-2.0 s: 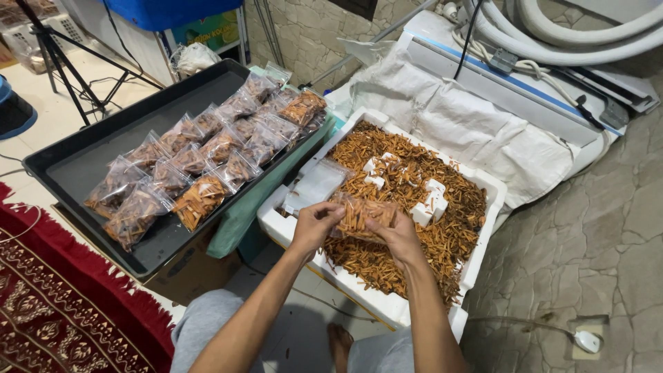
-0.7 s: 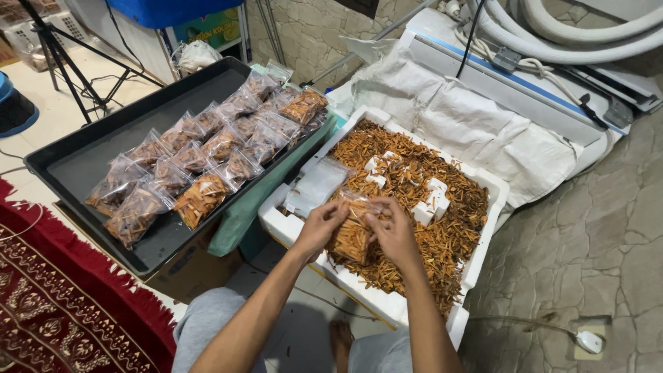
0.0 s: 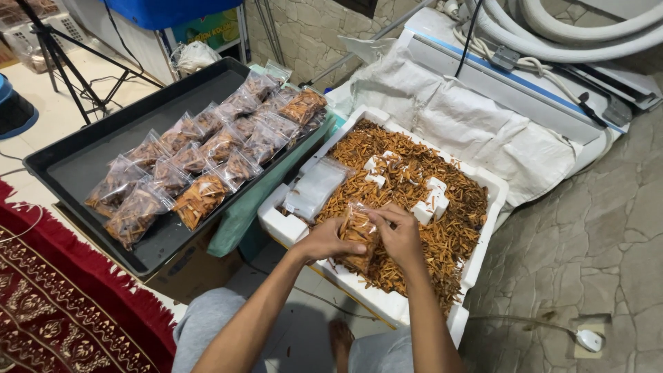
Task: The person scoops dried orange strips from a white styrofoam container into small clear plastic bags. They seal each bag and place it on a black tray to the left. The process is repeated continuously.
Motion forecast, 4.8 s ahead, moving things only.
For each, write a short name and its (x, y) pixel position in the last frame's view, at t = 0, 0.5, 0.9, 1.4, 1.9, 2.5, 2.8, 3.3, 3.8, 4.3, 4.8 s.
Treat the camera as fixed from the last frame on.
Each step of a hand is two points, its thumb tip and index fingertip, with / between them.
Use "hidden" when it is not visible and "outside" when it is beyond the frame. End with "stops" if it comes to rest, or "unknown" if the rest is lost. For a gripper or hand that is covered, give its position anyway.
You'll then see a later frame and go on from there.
left hand: (370, 250)/(367, 232) (367, 235)/(365, 224) (374, 267)/(378, 225) (363, 245)/(357, 212) (366, 255)/(359, 218) (371, 264)/(357, 219) (372, 261)/(357, 219) (369, 263)/(356, 218) (370, 261)/(359, 219) (370, 259)/(356, 215) (369, 258)/(356, 215)
right hand: (372, 213)/(366, 211) (373, 212)/(368, 215) (371, 218)/(365, 228) (361, 219)/(358, 221) (368, 232)/(361, 230) (398, 227)/(398, 224) (398, 225)/(400, 221) (380, 225)/(379, 221) (363, 228)/(364, 223) (358, 222)/(359, 219) (358, 221)/(360, 216)

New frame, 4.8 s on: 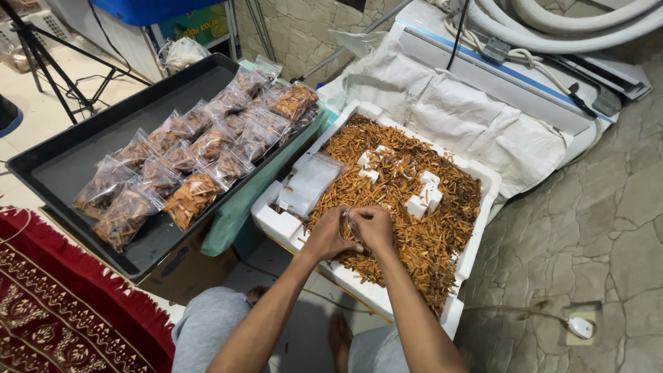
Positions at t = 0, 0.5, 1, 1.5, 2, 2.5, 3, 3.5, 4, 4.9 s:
right hand: (351, 216)/(353, 211) (349, 221)/(350, 215) (353, 221)/(353, 217) (351, 223)/(348, 219) (352, 228)/(346, 223) (383, 220)/(381, 218) (381, 222)/(381, 219) (384, 226)/(382, 219) (376, 215)/(372, 205) (353, 222)/(353, 217)

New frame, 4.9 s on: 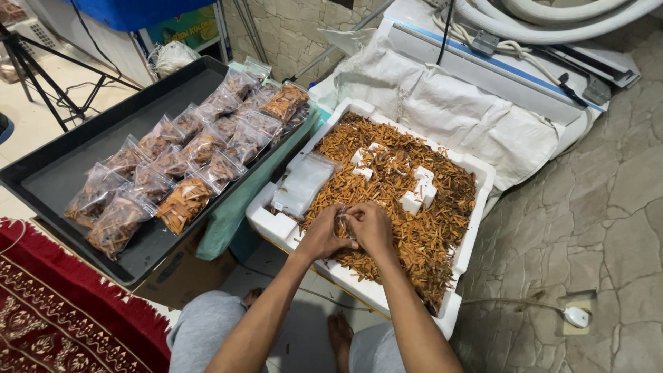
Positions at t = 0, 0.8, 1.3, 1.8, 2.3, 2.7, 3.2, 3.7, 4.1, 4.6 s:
right hand: (348, 220)/(347, 215) (344, 219)/(340, 216) (346, 221)/(341, 216) (341, 228)/(339, 220) (347, 219)/(339, 216) (354, 209)/(353, 196) (353, 207)/(355, 205) (355, 207)/(354, 205) (353, 219)/(350, 218) (341, 220)/(341, 218)

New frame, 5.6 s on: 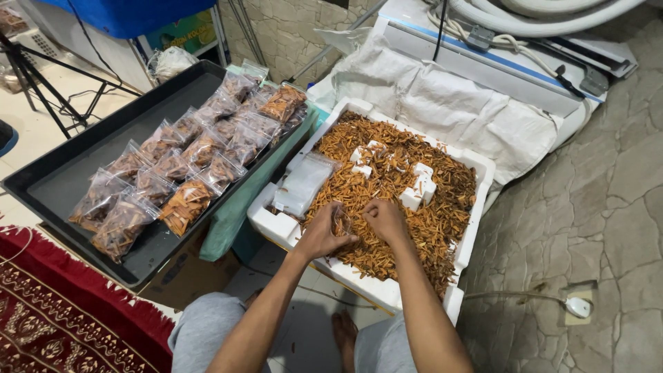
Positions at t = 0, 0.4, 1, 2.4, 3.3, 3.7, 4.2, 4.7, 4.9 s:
left hand: (356, 240)/(340, 205) (349, 236)/(341, 204) (340, 229)/(334, 199) (340, 229)/(332, 197) (340, 228)/(333, 198) (340, 229)/(332, 198) (347, 233)/(338, 204) (345, 230)/(336, 200) (343, 228)/(333, 200)
right hand: (363, 217)/(363, 214) (349, 228)/(345, 224) (362, 206)/(364, 206) (345, 240)/(349, 234) (337, 237)/(342, 233) (350, 221)/(346, 221) (343, 218)/(342, 216) (351, 210)/(351, 210) (352, 253)/(350, 253)

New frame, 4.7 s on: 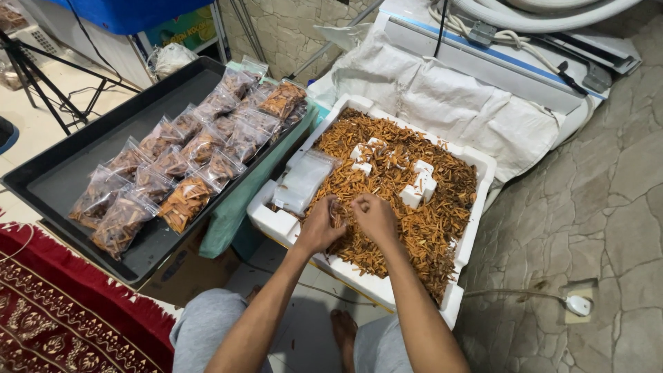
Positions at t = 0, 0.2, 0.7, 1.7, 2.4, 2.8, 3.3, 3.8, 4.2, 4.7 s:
left hand: (346, 227)/(336, 198) (344, 225)/(333, 197) (342, 225)/(330, 194) (339, 226)/(328, 196) (340, 227)/(329, 197) (338, 227)/(329, 197) (347, 232)/(335, 201) (349, 240)/(334, 199) (335, 201)/(331, 201) (331, 191)/(326, 193)
right hand: (351, 207)/(351, 207) (352, 250)/(350, 251) (344, 245)/(347, 243) (381, 208)/(379, 199) (378, 209)/(375, 204) (367, 196)/(370, 195) (335, 217)/(333, 213) (339, 221)/(338, 220) (355, 200)/(350, 203) (345, 199)/(343, 194)

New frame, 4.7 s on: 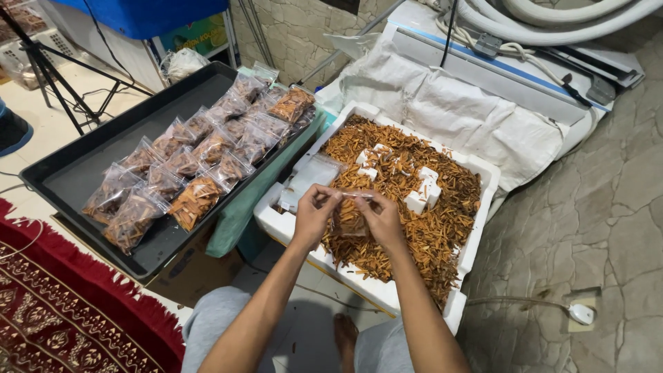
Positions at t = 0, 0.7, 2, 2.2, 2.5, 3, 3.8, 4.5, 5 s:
clear plastic zip bag of orange strips: (350, 214) (356, 193) (328, 201) (328, 202) (333, 201) (334, 201) (341, 205) (340, 233) (342, 233)
left hand: (339, 193)/(334, 195) (357, 206)/(352, 198) (330, 205)/(321, 205) (325, 196)/(323, 200) (317, 188)/(325, 196) (321, 191)/(325, 196) (327, 193)/(334, 198) (359, 220)/(353, 227) (352, 216)/(344, 226)
right hand: (353, 201)/(351, 197) (354, 200)/(366, 185) (347, 204)/(347, 190) (352, 200)/(352, 187) (360, 203)/(358, 197) (358, 201)/(354, 196) (366, 193)/(361, 189) (353, 207)/(349, 206) (356, 206)/(351, 208)

